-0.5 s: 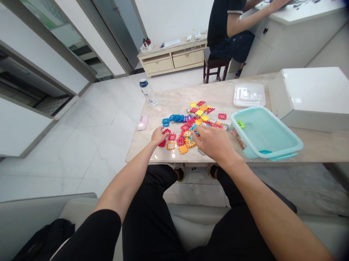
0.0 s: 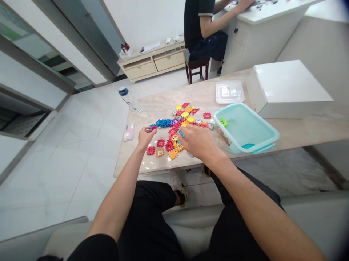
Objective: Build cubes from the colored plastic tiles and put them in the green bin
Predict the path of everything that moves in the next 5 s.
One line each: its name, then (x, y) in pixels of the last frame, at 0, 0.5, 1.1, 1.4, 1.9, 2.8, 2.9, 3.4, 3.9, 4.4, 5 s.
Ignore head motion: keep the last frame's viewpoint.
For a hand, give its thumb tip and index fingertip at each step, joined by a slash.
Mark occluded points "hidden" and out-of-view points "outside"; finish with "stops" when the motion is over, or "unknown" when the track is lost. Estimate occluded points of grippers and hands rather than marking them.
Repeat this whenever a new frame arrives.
red tile with white window: (152, 128) (155, 143) (134, 151) (135, 150) (151, 142) (154, 149) (151, 146) (141, 145) (146, 143) (156, 150) (157, 150)
left hand: (157, 129)/(154, 128) (151, 137)/(156, 140) (123, 144)/(129, 154) (125, 144)/(129, 156) (123, 135)/(130, 137) (117, 144)/(121, 142) (120, 143)/(123, 141) (136, 146)/(136, 145) (138, 142)/(140, 144) (122, 140)/(124, 139) (119, 142)/(121, 140)
right hand: (181, 133)/(183, 137) (155, 146)/(145, 135) (130, 157)/(124, 149) (129, 160)/(126, 149) (144, 150)/(145, 139) (147, 154)/(150, 147) (143, 153)/(146, 144) (140, 151)/(131, 138) (144, 147)/(141, 138) (154, 153)/(151, 148) (151, 156)/(152, 150)

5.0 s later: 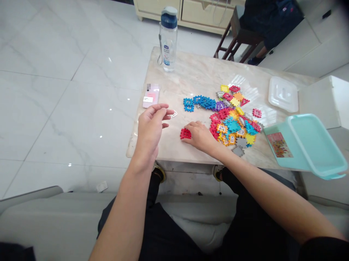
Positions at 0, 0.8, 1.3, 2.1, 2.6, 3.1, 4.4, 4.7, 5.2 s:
stack of red plastic tiles: (185, 136) (185, 136) (185, 136) (185, 136) (185, 136) (185, 136) (185, 136) (185, 136) (182, 144)
red tile with white window: (186, 133) (185, 133) (185, 134) (185, 133) (185, 134) (186, 135) (183, 142) stops
left hand: (167, 110)/(169, 108) (170, 109)/(171, 106) (167, 110)/(169, 107) (166, 110)/(167, 107) (163, 111)/(164, 108) (161, 111)/(163, 108) (170, 116)/(172, 116) (170, 114)/(172, 112) (161, 112)/(164, 110)
right hand: (183, 139)/(184, 132) (182, 138)/(184, 133) (184, 139)/(186, 135) (182, 138)/(185, 134) (183, 139)/(185, 134) (184, 139)/(187, 136) (190, 152)/(188, 131) (182, 151)/(183, 138) (184, 148)/(182, 141)

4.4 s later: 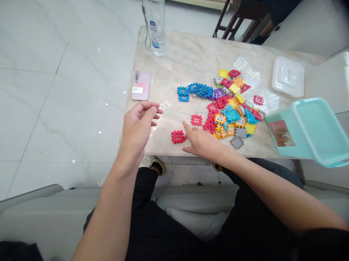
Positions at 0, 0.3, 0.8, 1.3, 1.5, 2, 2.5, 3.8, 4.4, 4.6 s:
stack of red plastic tiles: (178, 138) (178, 138) (175, 138) (208, 97) (204, 101) (180, 106) (187, 106) (179, 107) (188, 116) (188, 119)
red tile with white window: (178, 136) (178, 136) (176, 136) (197, 101) (192, 105) hidden hidden hidden hidden hidden
left hand: (158, 107)/(160, 107) (158, 105)/(160, 103) (148, 104)/(151, 101) (195, 110)/(189, 106) (197, 109)/(195, 112) (183, 112)/(185, 113) (186, 113)/(184, 105) (182, 112)/(181, 110) (193, 120)/(186, 125) (194, 123)/(187, 129)
right hand: (185, 146)/(183, 123) (177, 145)/(177, 131) (179, 142)/(177, 135) (192, 116)/(195, 92) (192, 118)/(191, 93) (184, 120)/(178, 99) (183, 113)/(180, 105) (184, 118)/(182, 98) (191, 124)/(183, 113) (190, 126)/(183, 116)

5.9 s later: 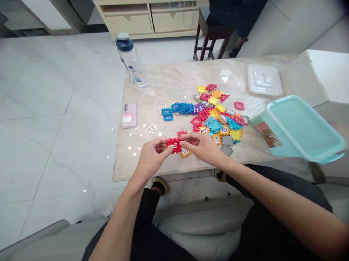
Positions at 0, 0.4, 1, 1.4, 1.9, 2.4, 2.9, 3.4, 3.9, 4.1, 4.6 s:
stack of red plastic tiles: (173, 146) (169, 146) (169, 146) (166, 149) stops
red tile with white window: hidden (194, 141) (194, 141) (194, 141) (185, 145) (164, 143) (171, 145) stops
left hand: (175, 145)/(173, 144) (172, 144)/(165, 143) (169, 145)/(156, 137) (157, 136)/(147, 129) (170, 147)/(167, 142) (158, 139)/(159, 141) (137, 134)/(139, 131) (137, 137)/(141, 133) (134, 137)/(138, 134) stops
right hand: (181, 142)/(179, 141) (201, 136)/(196, 139) (207, 131)/(203, 136) (199, 142)/(193, 138) (180, 142)/(185, 143) (162, 151)/(153, 143) (169, 153)/(164, 143) (169, 153)/(164, 146) (169, 152)/(166, 149) stops

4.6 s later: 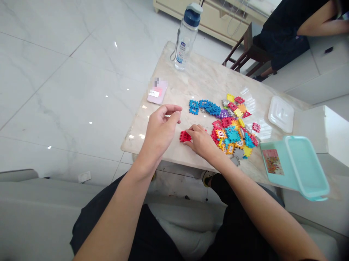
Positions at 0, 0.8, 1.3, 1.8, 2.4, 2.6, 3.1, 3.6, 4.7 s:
red tile with white window: hidden hidden hidden (222, 140) (220, 135) (221, 134) (222, 129) (204, 127) (207, 133)
left hand: (180, 114)/(183, 111) (180, 114)/(183, 112) (181, 115)/(184, 113) (199, 125)/(195, 123) (215, 142)/(218, 131) (218, 138)/(217, 132) (227, 128)/(210, 128) (190, 105)/(178, 103) (169, 88)/(169, 92)
right hand: (185, 142)/(185, 138) (185, 142)/(185, 136) (184, 144)/(185, 134) (229, 128)/(229, 125) (270, 135)/(263, 134) (264, 137)/(257, 135) (212, 131)/(214, 123) (199, 132)/(201, 118) (203, 138)/(202, 129)

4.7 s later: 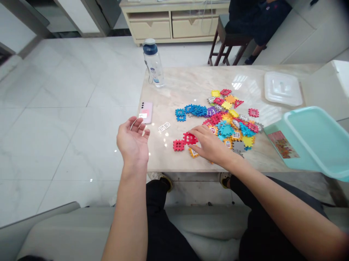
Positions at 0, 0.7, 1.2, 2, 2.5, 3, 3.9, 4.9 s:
red tile with white window: (190, 138) (177, 145) (178, 144) (179, 144) (179, 143) hidden hidden hidden
red square frame tile: (193, 136) (193, 136) (193, 136) (193, 136) (193, 136) (193, 136) (198, 134) (173, 141)
left hand: (136, 116)/(139, 117) (145, 134)/(146, 134) (144, 133)/(145, 133) (146, 134)/(147, 133) (155, 133)/(155, 132) (194, 137)/(193, 129) (198, 135)/(201, 134) (180, 143)/(175, 132)
right hand: (189, 144)/(186, 136) (178, 149)/(178, 146) (181, 148)/(179, 146) (181, 150)/(181, 144) (194, 143)/(194, 132) (232, 126)/(231, 126) (209, 138)/(207, 132) (178, 152)/(172, 142)

